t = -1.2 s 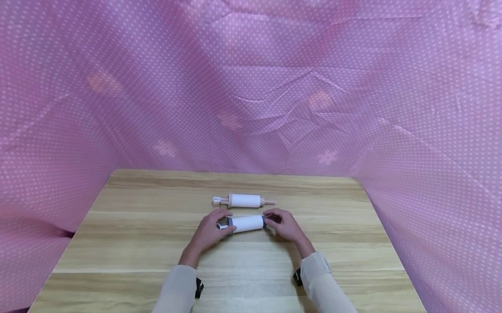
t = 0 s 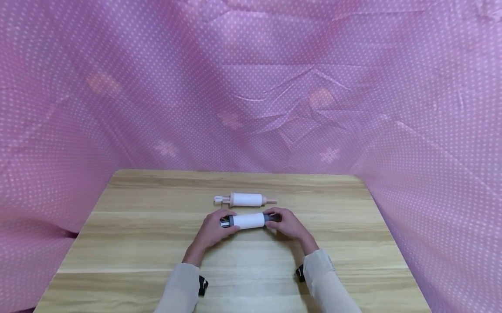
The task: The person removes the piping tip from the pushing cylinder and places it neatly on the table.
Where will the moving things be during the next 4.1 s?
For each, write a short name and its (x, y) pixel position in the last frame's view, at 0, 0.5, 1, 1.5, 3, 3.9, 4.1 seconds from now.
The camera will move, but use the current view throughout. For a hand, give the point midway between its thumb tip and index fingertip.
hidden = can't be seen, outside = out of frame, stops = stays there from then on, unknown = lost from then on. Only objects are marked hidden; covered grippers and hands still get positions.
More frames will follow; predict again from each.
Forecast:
white piping syringe barrel with gray collar: (246, 222) (243, 219) (243, 212) stops
gray screw ring: (267, 219) (266, 216) (267, 211) (265, 206) (267, 211) stops
gray piping tip: (275, 218) (275, 214) (277, 210) (275, 205) (277, 211) stops
left hand: (235, 221) (232, 217) (227, 209) (224, 205) stops
right hand: (261, 218) (260, 213) (261, 207) (260, 203) (262, 209) stops

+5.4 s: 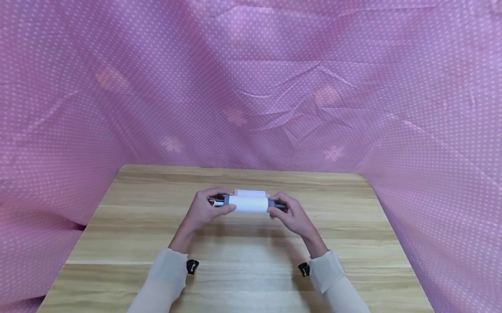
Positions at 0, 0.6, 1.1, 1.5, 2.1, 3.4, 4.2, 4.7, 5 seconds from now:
left hand: (230, 200) (226, 198) (230, 199) (229, 201) (228, 203) (228, 203) (227, 200) (223, 202) (220, 203)

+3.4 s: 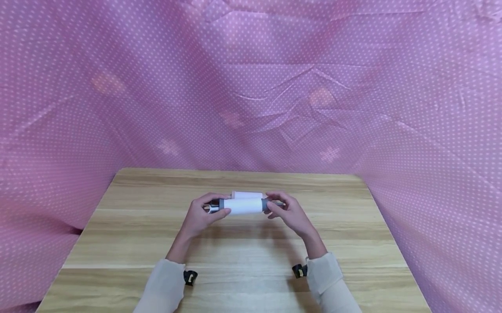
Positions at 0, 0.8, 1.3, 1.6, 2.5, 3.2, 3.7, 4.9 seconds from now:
white piping syringe barrel with gray collar: (238, 206) (237, 204) (235, 206) (232, 207) (223, 216) (223, 218) (222, 220) (224, 224)
left hand: (225, 204) (224, 201) (220, 203) (217, 204) (210, 212) (210, 215) (210, 216) (210, 211)

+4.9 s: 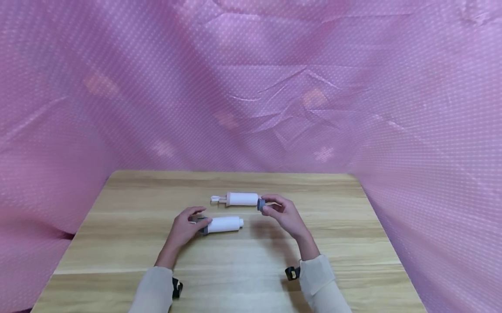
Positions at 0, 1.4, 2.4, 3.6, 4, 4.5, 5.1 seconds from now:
gray screw ring: (261, 204) (246, 202) (241, 203) (238, 202) (238, 203) stops
gray piping tip: (270, 205) (254, 204) (248, 205) stops
left hand: (206, 212) (232, 196) (239, 202) (236, 200) (235, 202) stops
right hand: (259, 203) (243, 201) (236, 204) (243, 207) (245, 208) stops

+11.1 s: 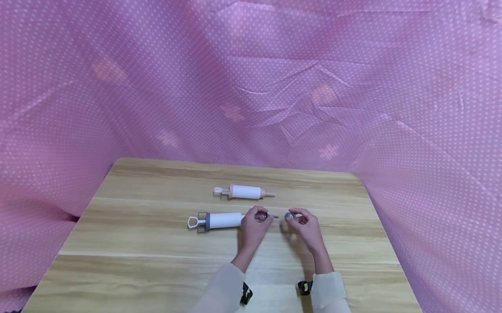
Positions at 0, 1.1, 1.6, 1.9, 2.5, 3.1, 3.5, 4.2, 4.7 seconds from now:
left hand: (267, 214) (270, 218) (270, 219) (269, 219) (265, 209) (243, 198) (228, 188) (221, 182) (226, 185)
right hand: (285, 216) (286, 220) (284, 222) (284, 221) (289, 212) (282, 204) (277, 196) (267, 189) (264, 192)

